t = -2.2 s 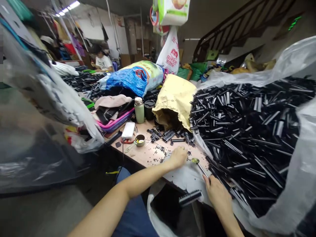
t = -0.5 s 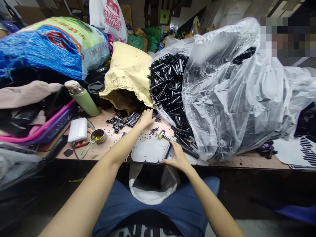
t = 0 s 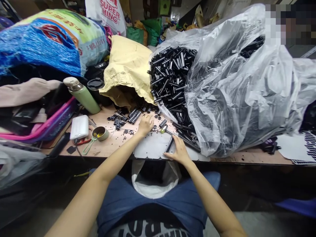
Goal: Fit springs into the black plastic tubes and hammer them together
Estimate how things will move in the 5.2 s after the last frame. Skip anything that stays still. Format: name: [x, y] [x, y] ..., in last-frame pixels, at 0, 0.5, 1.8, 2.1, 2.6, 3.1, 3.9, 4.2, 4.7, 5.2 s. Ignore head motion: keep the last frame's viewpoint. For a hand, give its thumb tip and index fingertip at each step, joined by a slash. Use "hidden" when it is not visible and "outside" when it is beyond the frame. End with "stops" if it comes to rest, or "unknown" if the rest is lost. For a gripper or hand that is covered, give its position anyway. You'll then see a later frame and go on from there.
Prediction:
black plastic tube: [169, 145] [168, 146] [158, 143] stops
black and silver spring insert: [162, 124] hidden [143, 128] [146, 133] [138, 135] [135, 134] [139, 131] [143, 132] [146, 132] [143, 133]
left hand: [154, 120]/[155, 114] [164, 122]/[165, 121] [145, 130]/[146, 125] [148, 135]/[150, 128] [141, 136]/[142, 132] [136, 135]/[137, 130] [142, 130]/[143, 127] [145, 131]/[147, 125] [149, 133]/[150, 126] [146, 134]/[148, 127]
right hand: [165, 153]/[172, 135] [165, 152]/[173, 134] [151, 123]/[152, 121] [147, 131]/[148, 128] [144, 132]/[141, 126] [138, 131]/[135, 128] [148, 118]/[149, 120] [145, 125]/[147, 127] [149, 127]/[150, 127] [147, 128]/[149, 128]

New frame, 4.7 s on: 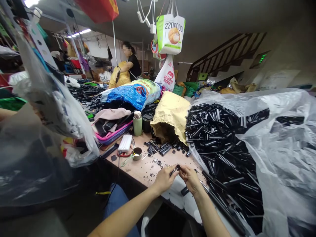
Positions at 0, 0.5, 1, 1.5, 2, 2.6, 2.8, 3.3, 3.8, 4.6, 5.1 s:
black plastic tube: [185, 191] [185, 191] [185, 191] [185, 191] [185, 191] [185, 191] [185, 191] [185, 191] [185, 191] [182, 170] [177, 179]
black and silver spring insert: [174, 170] [172, 170] [170, 172] [173, 170] [157, 169] [158, 167] [160, 168] [167, 170] [168, 176] [175, 174] [174, 175]
left hand: [178, 172]/[179, 165] [176, 172]/[177, 165] [174, 173]/[175, 166] [177, 173]/[178, 167] [157, 162]/[158, 161] [160, 167]/[161, 164] [164, 170]/[165, 165] [170, 165]/[171, 163] [173, 165]/[174, 166] [180, 179]/[180, 173] [181, 181]/[178, 183]
right hand: [180, 166]/[180, 166] [178, 166]/[178, 167] [174, 170]/[174, 169] [176, 170]/[176, 167] [167, 161]/[165, 160] [162, 165]/[161, 163] [166, 168]/[164, 165] [188, 168]/[188, 162] [208, 151]/[212, 149] [186, 166]/[180, 170] [170, 192]/[177, 165]

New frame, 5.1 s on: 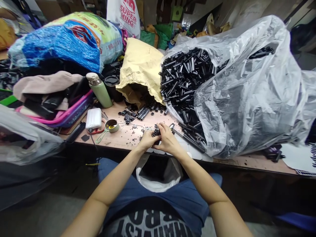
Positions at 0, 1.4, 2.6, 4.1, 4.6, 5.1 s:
small hammer with yellow-green head: [180, 136] [180, 136] [181, 131] hidden hidden [177, 146]
black plastic tube: [158, 134] [153, 136] [165, 139] stops
left hand: [162, 135]/[160, 137] [151, 140]/[155, 135] [163, 141]/[165, 136] stops
right hand: [153, 146]/[156, 123] [163, 144]/[159, 135] [185, 135]/[188, 135] unknown

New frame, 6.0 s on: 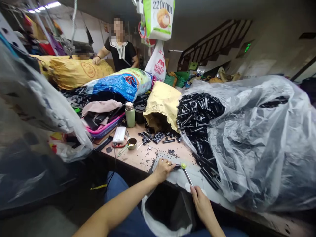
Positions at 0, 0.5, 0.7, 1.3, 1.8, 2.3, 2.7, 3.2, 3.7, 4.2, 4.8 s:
small hammer with yellow-green head: [188, 177] [187, 177] [189, 173] [182, 168] [195, 166] stops
black plastic tube: hidden hidden hidden hidden hidden hidden [192, 141] [179, 146] [169, 175] [176, 178] [180, 172]
left hand: [172, 169]/[176, 166] [169, 169]/[174, 167] [173, 174]/[176, 167] [176, 173]/[178, 166] [176, 215]/[184, 212] [178, 212]/[186, 205] [176, 163]/[178, 160] [178, 147]/[177, 151] [175, 173]/[169, 177] [162, 138]/[161, 138] [165, 136]/[166, 131]
right hand: [191, 188]/[191, 195] [191, 187]/[191, 192] [190, 184]/[190, 189] [185, 178]/[185, 185] [195, 135]/[197, 128] [195, 133]/[196, 135] [195, 138]/[195, 140] [176, 152]/[178, 146] [164, 190]/[164, 161] [168, 190]/[174, 166] [176, 179]/[181, 160]

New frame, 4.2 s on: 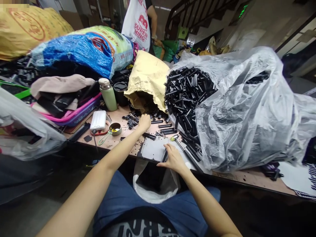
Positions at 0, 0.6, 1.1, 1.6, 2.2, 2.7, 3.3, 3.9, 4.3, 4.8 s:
black plastic tube: [165, 155] [169, 149] [167, 139] [173, 145] [168, 152] [175, 150] [177, 148] [172, 148] [175, 153] [176, 151]
black and silver spring insert: hidden hidden [164, 131] [167, 145] [165, 144] [164, 144] [162, 134] [166, 141] [161, 145] [166, 142]
left hand: [150, 119]/[149, 118] [153, 116]/[154, 110] [170, 136]/[165, 137] [166, 145]/[168, 145] [171, 149]/[166, 149] [160, 148]/[161, 141] [164, 134]/[166, 132] [165, 143]/[167, 137] [166, 147]/[165, 143] [167, 130]/[169, 133]
right hand: [158, 167]/[163, 145] [165, 156]/[170, 138] [160, 146]/[171, 125] [172, 136]/[165, 142] [168, 158]/[170, 138] [172, 153]/[178, 140] [171, 156]/[180, 138] [166, 155]/[175, 136] [171, 159]/[179, 144] [171, 159]/[181, 141]

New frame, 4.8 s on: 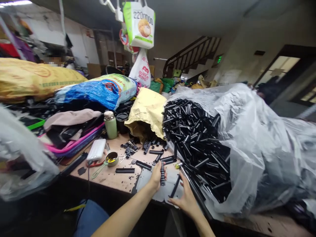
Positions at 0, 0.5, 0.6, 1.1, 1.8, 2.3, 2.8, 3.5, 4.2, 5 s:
small hammer with yellow-green head: [185, 175] [185, 175] [185, 175] [185, 175] [185, 175] [185, 178] [189, 183] [180, 197] [182, 180] [177, 175]
black plastic tube: [175, 187] [167, 190] [166, 190] [164, 191] [160, 189] [169, 187] [167, 189] hidden hidden hidden
black and silver spring insert: [162, 174] [164, 189] [163, 190] [160, 194] hidden hidden hidden hidden hidden hidden
left hand: [163, 160]/[165, 164] [171, 172]/[170, 178] [171, 174]/[169, 178] [169, 174]/[168, 180] [164, 176]/[166, 179] [164, 190]/[171, 185] [161, 190]/[168, 186] [171, 205]/[170, 184] [148, 177]/[153, 172] [149, 163]/[149, 168]
right hand: [169, 198]/[179, 173] [160, 212]/[171, 170] [160, 213]/[170, 170] [159, 209]/[167, 173] [157, 202]/[163, 174] [181, 194]/[183, 186] [193, 201]/[194, 205] [181, 224]/[181, 218] [183, 188]/[186, 186] [145, 173]/[151, 155]

